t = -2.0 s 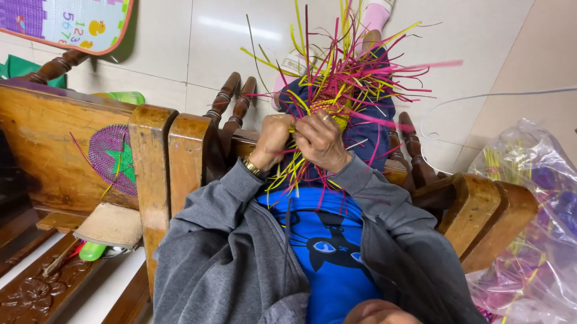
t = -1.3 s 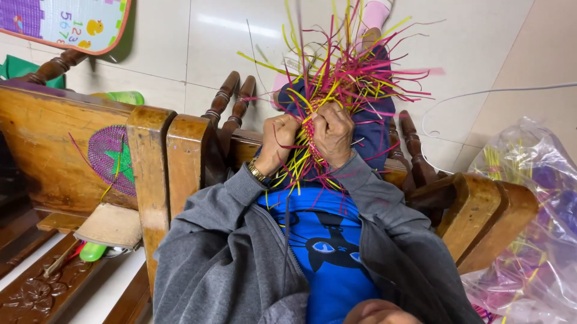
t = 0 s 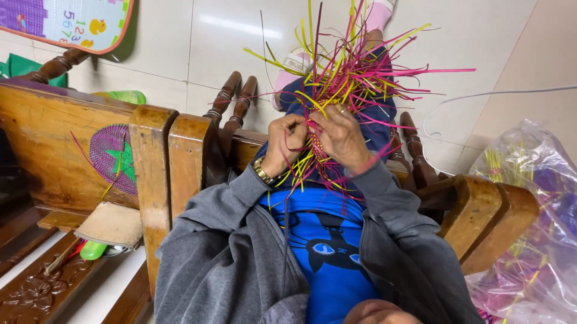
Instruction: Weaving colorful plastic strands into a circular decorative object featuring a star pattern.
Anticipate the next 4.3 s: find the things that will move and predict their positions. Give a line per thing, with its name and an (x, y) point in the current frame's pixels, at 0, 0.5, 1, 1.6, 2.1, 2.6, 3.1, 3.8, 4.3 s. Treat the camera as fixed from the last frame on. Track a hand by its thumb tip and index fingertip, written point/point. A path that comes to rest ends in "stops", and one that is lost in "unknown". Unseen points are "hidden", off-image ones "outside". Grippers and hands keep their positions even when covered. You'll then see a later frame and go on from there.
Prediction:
left hand: (304, 126)/(310, 128) (303, 127)/(311, 127) (305, 129)/(311, 130) (303, 125)/(307, 125) (307, 121)/(311, 126) (312, 127)/(315, 131) (304, 126)/(309, 124) (307, 123)/(310, 127) (312, 115)/(312, 120)
right hand: (314, 126)/(310, 118) (316, 129)/(310, 132) (314, 130)/(311, 131) (314, 118)/(311, 110) (321, 137)/(322, 134) (324, 122)/(317, 125) (322, 133)/(318, 129) (298, 168)/(301, 166) (315, 125)/(318, 114)

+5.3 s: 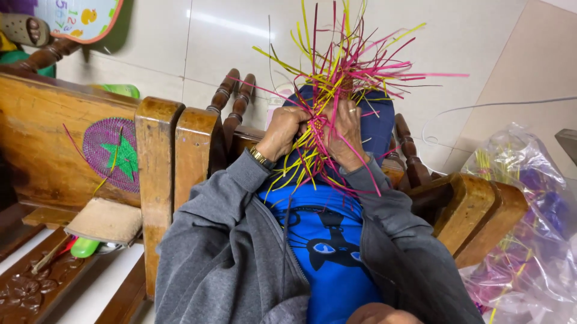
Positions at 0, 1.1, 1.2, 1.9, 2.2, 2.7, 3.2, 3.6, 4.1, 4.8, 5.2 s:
pink and yellow woven piece with loose strands: (326, 108) (331, 109) (332, 109) (333, 108) (335, 109) (336, 109) (339, 108) (341, 109) (340, 117) (334, 112) (338, 109)
left hand: (309, 113)/(310, 118) (316, 112)/(317, 115) (312, 118)/(316, 119) (312, 119)/(316, 122) (315, 122)/(320, 113) (317, 122)/(319, 113) (318, 118)/(326, 107) (323, 120)/(319, 110) (323, 126)/(311, 123) (310, 120)/(314, 121) (307, 123)/(308, 121)
right hand: (328, 123)/(324, 116) (324, 121)/(326, 111) (324, 119)/(328, 112) (317, 134)/(334, 115) (312, 140)/(311, 121) (325, 121)/(322, 113) (324, 118)/(319, 116) (316, 133)/(309, 135) (292, 184)/(294, 189) (329, 128)/(322, 116) (327, 125)/(322, 112)

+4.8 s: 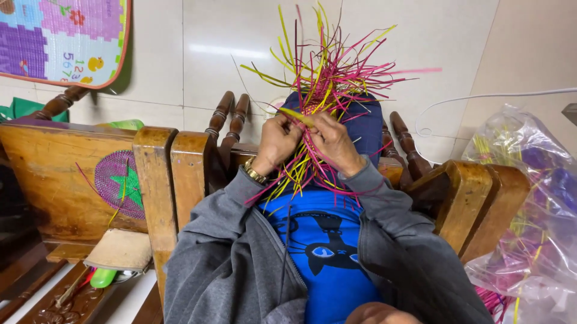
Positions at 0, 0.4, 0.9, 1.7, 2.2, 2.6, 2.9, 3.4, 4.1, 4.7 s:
left hand: (296, 126)/(300, 127) (294, 130)/(296, 128) (298, 124)/(304, 126) (294, 120)/(295, 129) (293, 120)/(294, 126) (287, 119)/(291, 124) (282, 120)/(289, 127) (295, 124)/(300, 126) (298, 125)/(303, 126) (297, 120)/(305, 122)
right hand: (313, 131)/(303, 120) (309, 128)/(301, 116) (303, 116)/(300, 116) (310, 129)/(304, 128) (308, 130)/(298, 127) (296, 124)/(295, 123) (294, 125)/(291, 127) (310, 110)/(316, 115) (309, 124)/(306, 120) (310, 126)/(302, 127)

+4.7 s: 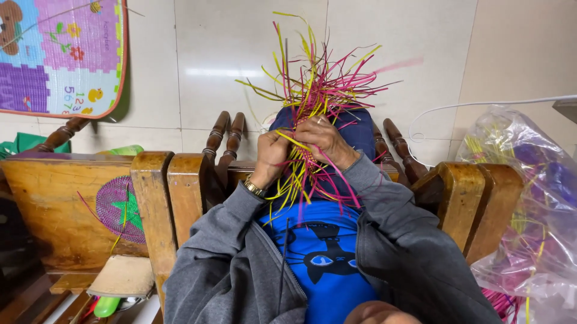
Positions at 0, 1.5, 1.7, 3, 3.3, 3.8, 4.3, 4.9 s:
left hand: (287, 134)/(295, 135) (291, 134)/(293, 136) (289, 138)/(290, 137) (294, 127)/(294, 121) (292, 128)/(295, 134) (296, 132)/(297, 138) (287, 129)/(292, 137) (288, 124)/(289, 132)
right hand: (299, 139)/(292, 139) (303, 133)/(298, 135) (295, 135)/(287, 133) (298, 127)/(296, 125) (281, 154)/(281, 155) (295, 124)/(294, 126) (295, 138)/(297, 134) (290, 126)/(290, 129)

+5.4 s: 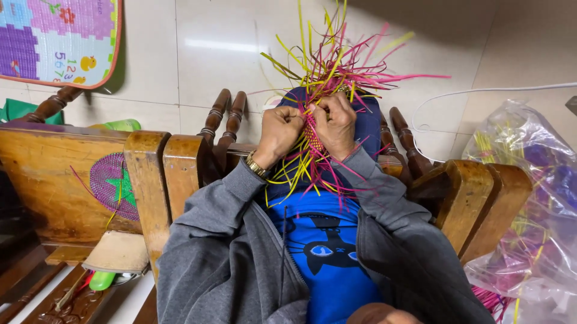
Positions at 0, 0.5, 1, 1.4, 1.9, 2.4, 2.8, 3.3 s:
right hand: (315, 104)/(321, 109) (302, 114)/(303, 113) (307, 127)/(307, 116) (309, 121)/(306, 120) (307, 113)/(304, 113) (308, 121)/(306, 121) (310, 112)/(305, 114) (315, 117)/(312, 114)

